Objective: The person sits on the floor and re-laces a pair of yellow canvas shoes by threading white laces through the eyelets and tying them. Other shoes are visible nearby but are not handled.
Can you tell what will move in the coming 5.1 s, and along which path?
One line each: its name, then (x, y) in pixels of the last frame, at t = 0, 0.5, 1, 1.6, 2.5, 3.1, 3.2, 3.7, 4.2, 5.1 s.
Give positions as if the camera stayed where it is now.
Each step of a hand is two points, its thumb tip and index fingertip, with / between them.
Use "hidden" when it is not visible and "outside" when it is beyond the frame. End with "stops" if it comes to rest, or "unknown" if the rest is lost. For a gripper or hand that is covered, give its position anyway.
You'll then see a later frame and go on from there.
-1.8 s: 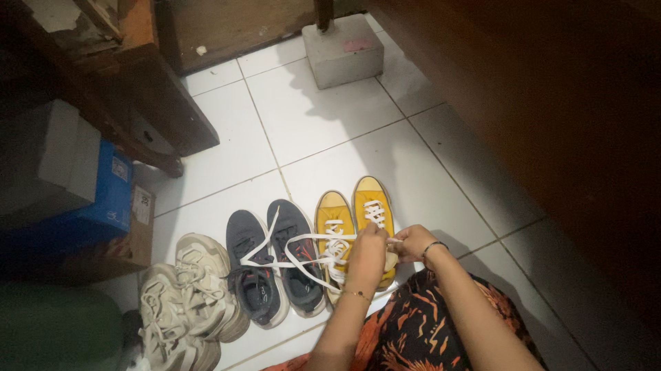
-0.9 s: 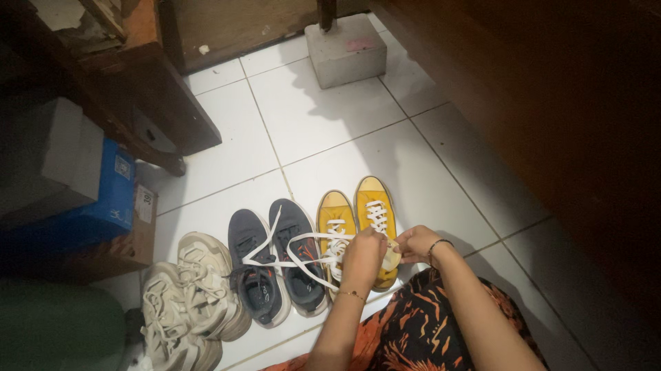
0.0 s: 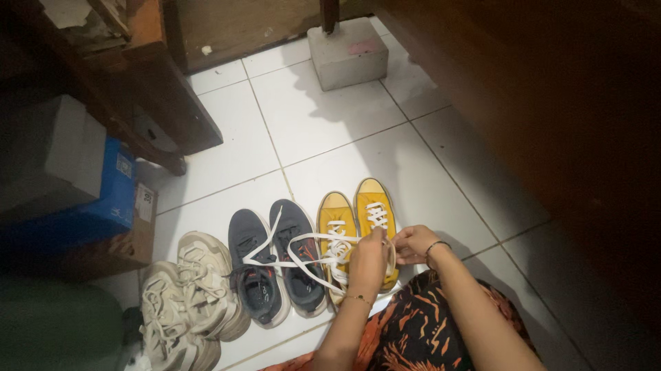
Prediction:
yellow canvas shoe: (378, 225) (377, 224) (379, 227) (379, 236) (390, 231) (381, 236) (381, 236) (381, 236) (378, 225) (389, 238)
white shoelace: (337, 238) (376, 221) (394, 235) (388, 241) (385, 235) (371, 238) (370, 238) (378, 236) (387, 219) (362, 209)
left hand: (387, 245)/(387, 237) (398, 248)/(389, 236) (386, 254)/(378, 239) (372, 226)/(363, 214) (326, 249)/(320, 250) (306, 240)/(299, 245) (306, 239)/(300, 244) (312, 237)/(300, 229) (398, 239)/(392, 239) (220, 187)/(232, 183)
right hand: (396, 242)/(395, 245) (405, 236)/(402, 237) (441, 212)/(455, 197) (453, 206)/(456, 192) (424, 222)/(422, 225) (406, 248)/(404, 238) (394, 257)/(393, 251) (413, 239)/(415, 241) (400, 210)/(399, 197) (421, 220)/(415, 219)

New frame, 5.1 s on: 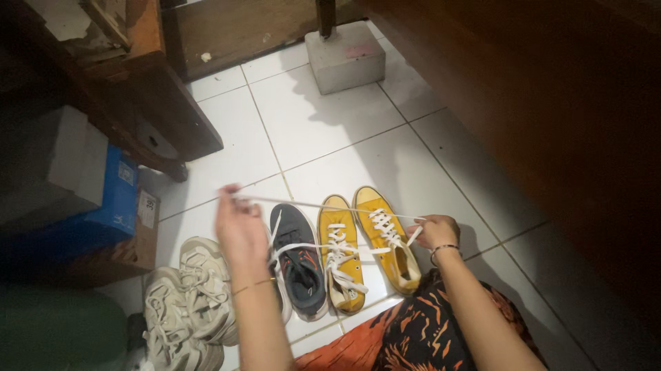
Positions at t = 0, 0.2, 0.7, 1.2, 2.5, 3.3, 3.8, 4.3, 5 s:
white shoelace: (362, 212) (335, 219) (392, 226) (381, 227) (366, 229) (361, 250) (362, 247) (342, 240) (347, 243)
left hand: (220, 193)/(231, 189) (149, 220)/(163, 211) (396, 215)/(397, 210) (388, 258)/(386, 256) (310, 231)/(310, 234) (262, 231)/(252, 220) (278, 222)/(276, 220) (404, 239)/(405, 236) (396, 251)/(398, 248)
right hand: (421, 222)/(415, 221) (425, 223)/(417, 220) (395, 218)/(389, 209) (408, 221)/(407, 217) (399, 246)/(409, 224) (400, 248)/(409, 244) (404, 252)/(405, 252) (414, 250)/(413, 251) (415, 250)/(414, 249)

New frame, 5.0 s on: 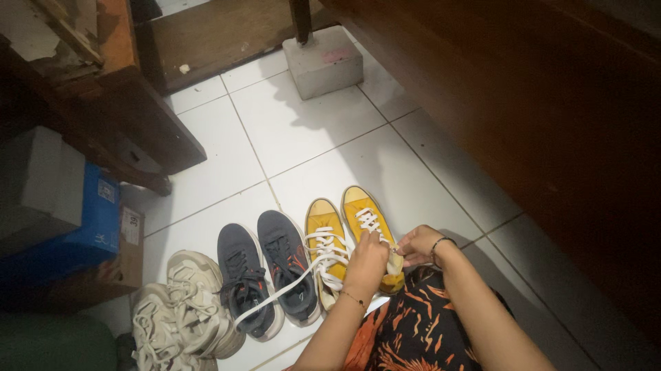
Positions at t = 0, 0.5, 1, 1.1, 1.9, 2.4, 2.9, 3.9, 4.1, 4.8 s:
white shoelace: (330, 249) (330, 250) (330, 250) (330, 251) (332, 249) (391, 247) (395, 239) (380, 236) (376, 235) (379, 231)
left hand: (380, 254)/(382, 251) (388, 251)/(393, 246) (381, 253)/(383, 250) (381, 254)/(383, 251) (387, 252)/(389, 242) (373, 250)/(377, 247) (369, 250)/(375, 246) (373, 264)/(362, 267) (379, 256)/(361, 254) (376, 247)/(372, 235)
right hand: (400, 251)/(399, 251) (402, 250)/(401, 250) (400, 251)/(397, 251) (399, 251)/(396, 251) (398, 248)/(397, 251) (432, 216)/(446, 202) (446, 201)/(448, 197) (423, 218)/(424, 216) (411, 237)/(410, 216) (403, 244)/(402, 245)

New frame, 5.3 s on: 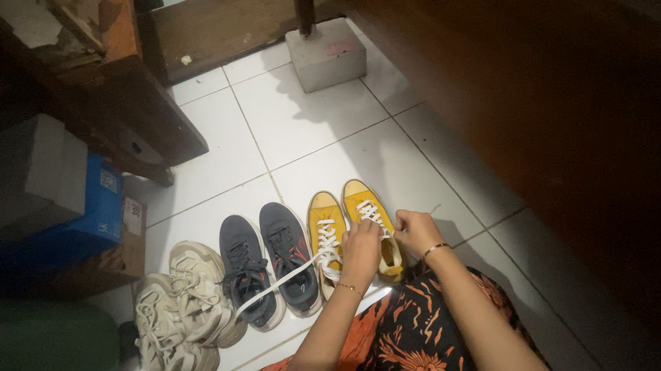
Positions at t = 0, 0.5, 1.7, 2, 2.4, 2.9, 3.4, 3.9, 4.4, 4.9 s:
white shoelace: (374, 217) (371, 215) (377, 229) stops
left hand: (380, 237)/(379, 234) (384, 242)/(383, 234) (362, 229)/(360, 227) (376, 240)/(373, 254) (374, 243)/(368, 251) (368, 238)/(365, 244) (361, 236)/(354, 242) (371, 240)/(380, 237) (382, 255)/(371, 243) (370, 245)/(368, 246)
right hand: (398, 234)/(401, 230) (402, 241)/(401, 244) (399, 245)/(403, 241) (400, 242)/(399, 238) (400, 241)/(398, 240) (401, 242)/(402, 244) (407, 239)/(410, 253) (391, 229)/(391, 234) (386, 245)/(394, 228) (388, 242)/(393, 234)

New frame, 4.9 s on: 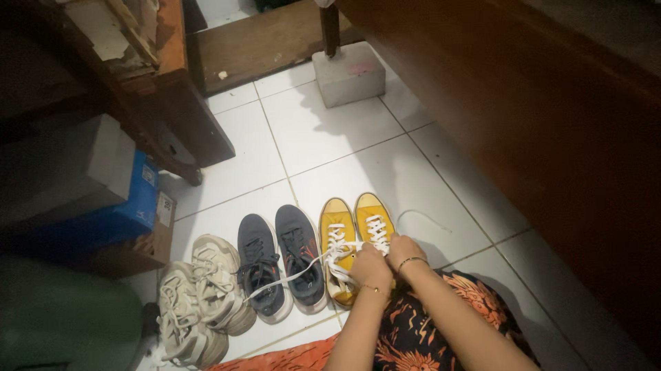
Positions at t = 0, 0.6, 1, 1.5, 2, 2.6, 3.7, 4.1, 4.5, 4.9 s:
yellow canvas shoe: (377, 235) (378, 237) (378, 241) (378, 241) (378, 241) (379, 242) (376, 244) (376, 244) (375, 247) (374, 250)
left hand: (371, 250)/(369, 251) (384, 257)/(367, 248) (366, 244)/(361, 244) (315, 220)/(296, 210) (366, 230)/(368, 226) (369, 237)/(372, 225) (366, 236)/(374, 231) (367, 237)/(366, 234) (362, 247)/(368, 235) (363, 241)/(373, 237)
right hand: (389, 248)/(395, 242) (385, 257)/(394, 244) (390, 253)/(397, 251) (419, 217)/(435, 214) (384, 226)/(379, 222) (388, 229)/(383, 224) (386, 239)/(381, 235) (387, 235)/(380, 233) (384, 242)/(375, 236) (386, 241)/(378, 236)

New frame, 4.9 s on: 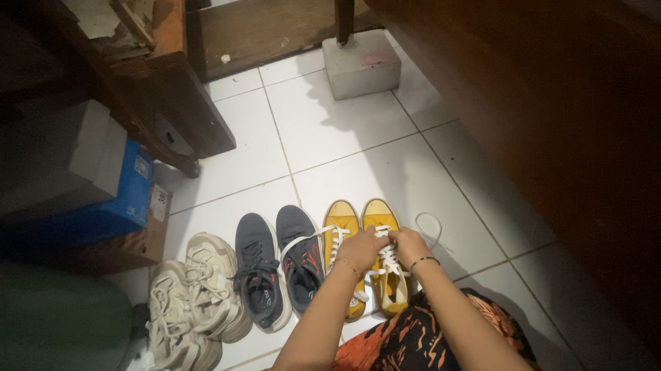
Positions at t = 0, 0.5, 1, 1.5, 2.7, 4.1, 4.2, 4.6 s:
yellow canvas shoe: (386, 256) (385, 250) (388, 242) (387, 249) (396, 262) stops
white shoelace: (387, 251) (385, 246) (388, 245) (388, 245) (383, 225) (385, 228) (381, 229) (367, 255)
left hand: (377, 247)/(387, 243) (375, 245)/(376, 241) (384, 267)/(381, 260) (379, 274)/(374, 269) (412, 233)/(416, 231) (314, 205)/(299, 188) (287, 211)/(278, 195) (236, 253)/(227, 240)
right hand: (400, 245)/(391, 239) (395, 254)/(396, 247) (404, 264)/(407, 261) (397, 270)/(404, 263) (406, 249)/(400, 245) (425, 232)/(413, 233) (431, 230)/(416, 234) (461, 238)/(450, 235)

